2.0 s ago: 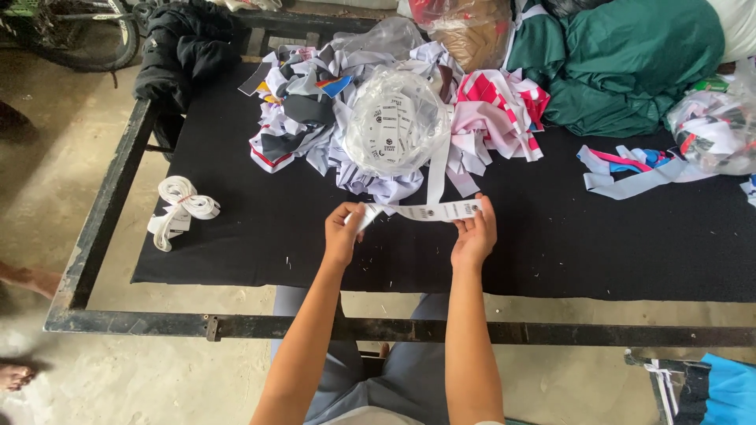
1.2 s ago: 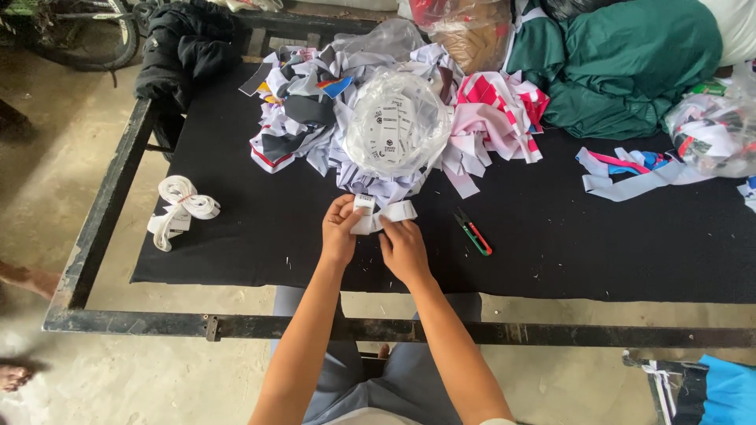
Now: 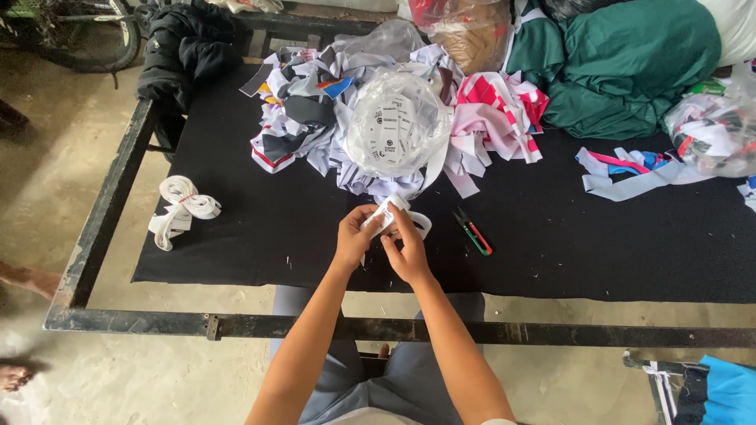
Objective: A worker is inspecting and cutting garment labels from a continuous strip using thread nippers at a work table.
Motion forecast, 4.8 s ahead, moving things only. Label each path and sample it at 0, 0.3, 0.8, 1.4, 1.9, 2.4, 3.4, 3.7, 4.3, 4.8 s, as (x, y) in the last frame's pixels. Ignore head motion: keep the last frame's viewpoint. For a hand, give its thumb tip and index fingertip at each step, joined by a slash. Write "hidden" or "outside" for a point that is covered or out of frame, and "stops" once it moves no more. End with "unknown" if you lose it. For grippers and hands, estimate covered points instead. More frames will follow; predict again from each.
white printed label strip: (404, 213) (401, 216) (417, 213) (405, 228) (410, 221) (424, 215) (426, 212) stops
red and green thread nippers: (474, 233) (474, 233) (474, 233) (474, 233) (474, 233) (471, 229) (498, 226) (421, 227) (390, 244) (394, 243)
left hand: (382, 216)/(380, 210) (388, 224)/(385, 214) (321, 201)/(319, 188) (332, 205)/(326, 190) (351, 206)/(344, 194) (364, 208)/(356, 197) (364, 207)/(354, 199) (369, 210)/(362, 203) (376, 215)/(370, 205) (386, 222)/(382, 210)
right hand: (383, 235)/(389, 202) (402, 225)/(411, 197) (479, 217)/(499, 205) (430, 219)/(430, 208) (434, 215)/(434, 197) (466, 223)/(483, 212) (495, 224)/(499, 223) (419, 218)/(417, 217) (369, 248)/(379, 212) (373, 243)/(383, 209)

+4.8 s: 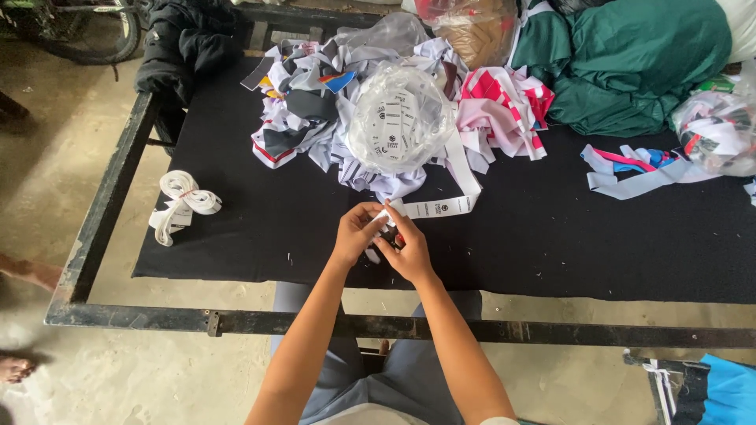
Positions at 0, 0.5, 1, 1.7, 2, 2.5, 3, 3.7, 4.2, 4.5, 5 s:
white printed label strip: (432, 209) (435, 208) (426, 211) (429, 202) (432, 200) (434, 199) (437, 205) (442, 215) (447, 219) (431, 217) (454, 221)
red and green thread nippers: (396, 240) (417, 230) (439, 222) (463, 219) (422, 229) (401, 234) (408, 233) (489, 232) (468, 227) (456, 224) (384, 243)
left hand: (387, 218)/(384, 206) (396, 225)/(393, 214) (387, 228)/(390, 216) (360, 208)/(358, 201) (366, 210)/(365, 203) (382, 218)/(381, 208) (383, 220)/(380, 210) (354, 202)/(351, 197) (352, 202)/(351, 197) (354, 202)/(352, 196) (375, 211)/(370, 200)
right hand: (375, 239)/(384, 205) (399, 223)/(412, 196) (425, 215)/(439, 191) (451, 211)/(477, 201) (410, 220)/(418, 200) (390, 230)/(390, 202) (396, 224)/(397, 198) (480, 217)/(498, 207) (490, 223)/(486, 216) (452, 217)/(457, 207) (386, 239)/(373, 211)

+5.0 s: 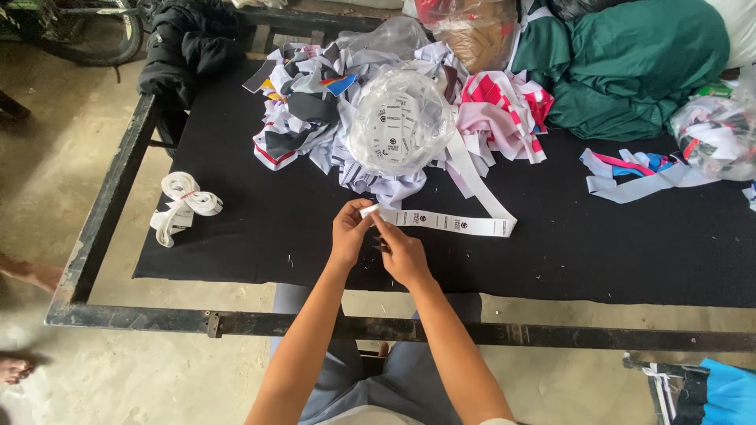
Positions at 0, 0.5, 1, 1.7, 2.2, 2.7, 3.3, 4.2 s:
white printed label strip: (454, 223) (456, 224) (431, 211) (436, 209) (455, 221) (455, 224) (432, 210) (434, 208)
red and green thread nippers: (384, 244) (400, 237) (432, 231) (466, 229) (398, 241) (397, 242) (445, 228) (473, 230)
left hand: (375, 213)/(370, 202) (389, 222)/(383, 208) (375, 213)/(372, 205) (338, 203)/(335, 198) (381, 213)/(376, 205) (390, 222)/(387, 210) (385, 222)/(383, 207) (370, 213)/(366, 205)
right hand: (386, 241)/(373, 213) (393, 233)/(396, 203) (425, 222)/(437, 195) (457, 221)/(478, 202) (388, 235)/(389, 205) (386, 237)/(386, 209) (429, 223)/(442, 196) (460, 221)/(482, 200)

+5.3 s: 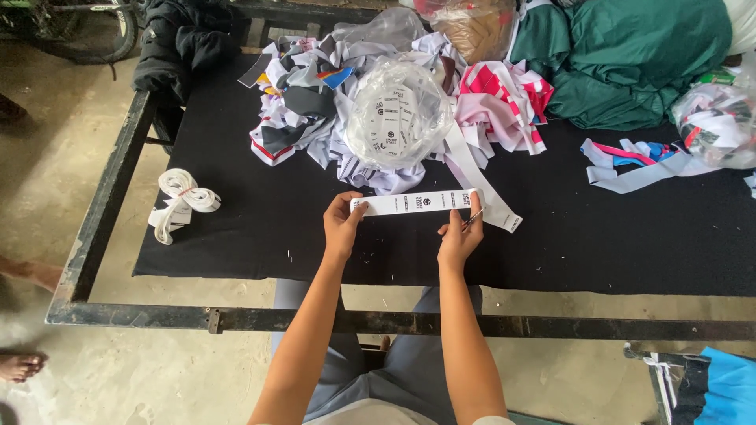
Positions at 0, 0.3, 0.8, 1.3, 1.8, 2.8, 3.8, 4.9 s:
white printed label strip: (432, 201) (433, 201) (433, 201) (453, 211) (453, 218) (457, 213) (456, 211) (444, 206)
red and green thread nippers: (469, 222) (469, 222) (470, 222) (497, 232) (508, 237) (387, 236) (425, 228) (462, 223)
left hand: (367, 204)/(362, 196) (366, 204)/(361, 197) (366, 204)/(362, 197) (357, 200)/(355, 198) (351, 198)/(349, 198) (377, 208)/(372, 202) (378, 208)/(376, 205) (364, 202)/(362, 200)
right hand: (456, 213)/(474, 192) (456, 213)/(475, 192) (457, 213)/(476, 193) (488, 218)/(521, 217) (500, 225)/(509, 221) (384, 231)/(380, 204) (415, 215)/(430, 190) (457, 212)/(475, 199)

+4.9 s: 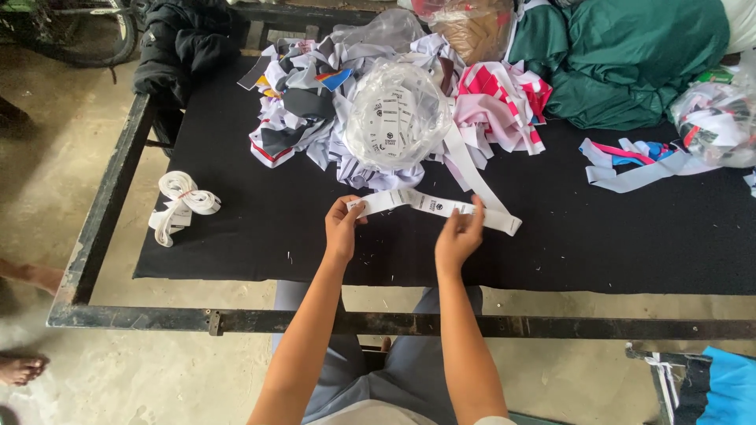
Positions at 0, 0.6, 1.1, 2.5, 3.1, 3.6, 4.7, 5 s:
red and green thread nippers: (462, 224) (392, 239) (417, 230) (453, 220) (442, 213) (431, 213) (412, 222) (418, 225)
left hand: (364, 203)/(362, 201) (378, 208)/(372, 207) (383, 213)/(378, 210) (377, 216)/(378, 204) (374, 212)/(371, 194) (375, 214)/(371, 192) (370, 208)/(372, 188) (382, 215)/(385, 194)
right hand: (457, 213)/(475, 200) (385, 233)/(384, 203) (405, 221)/(415, 193) (443, 212)/(460, 203) (430, 220)/(442, 198) (420, 210)/(435, 191) (395, 222)/(397, 220) (399, 221)/(400, 216)

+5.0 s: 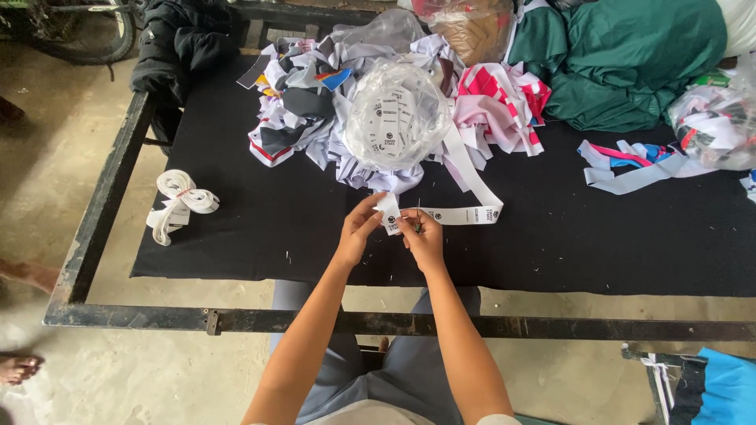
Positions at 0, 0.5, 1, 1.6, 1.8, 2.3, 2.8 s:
left hand: (381, 215)/(384, 194) (382, 217)/(381, 196) (383, 217)/(379, 194) (379, 215)/(371, 190) (379, 214)/(372, 188) (388, 220)/(389, 206) (377, 214)/(368, 193)
right hand: (398, 220)/(399, 216) (392, 223)/(391, 222) (393, 224)/(393, 228) (398, 219)/(404, 207) (414, 208)/(417, 203) (391, 223)/(395, 225) (388, 240)/(396, 244)

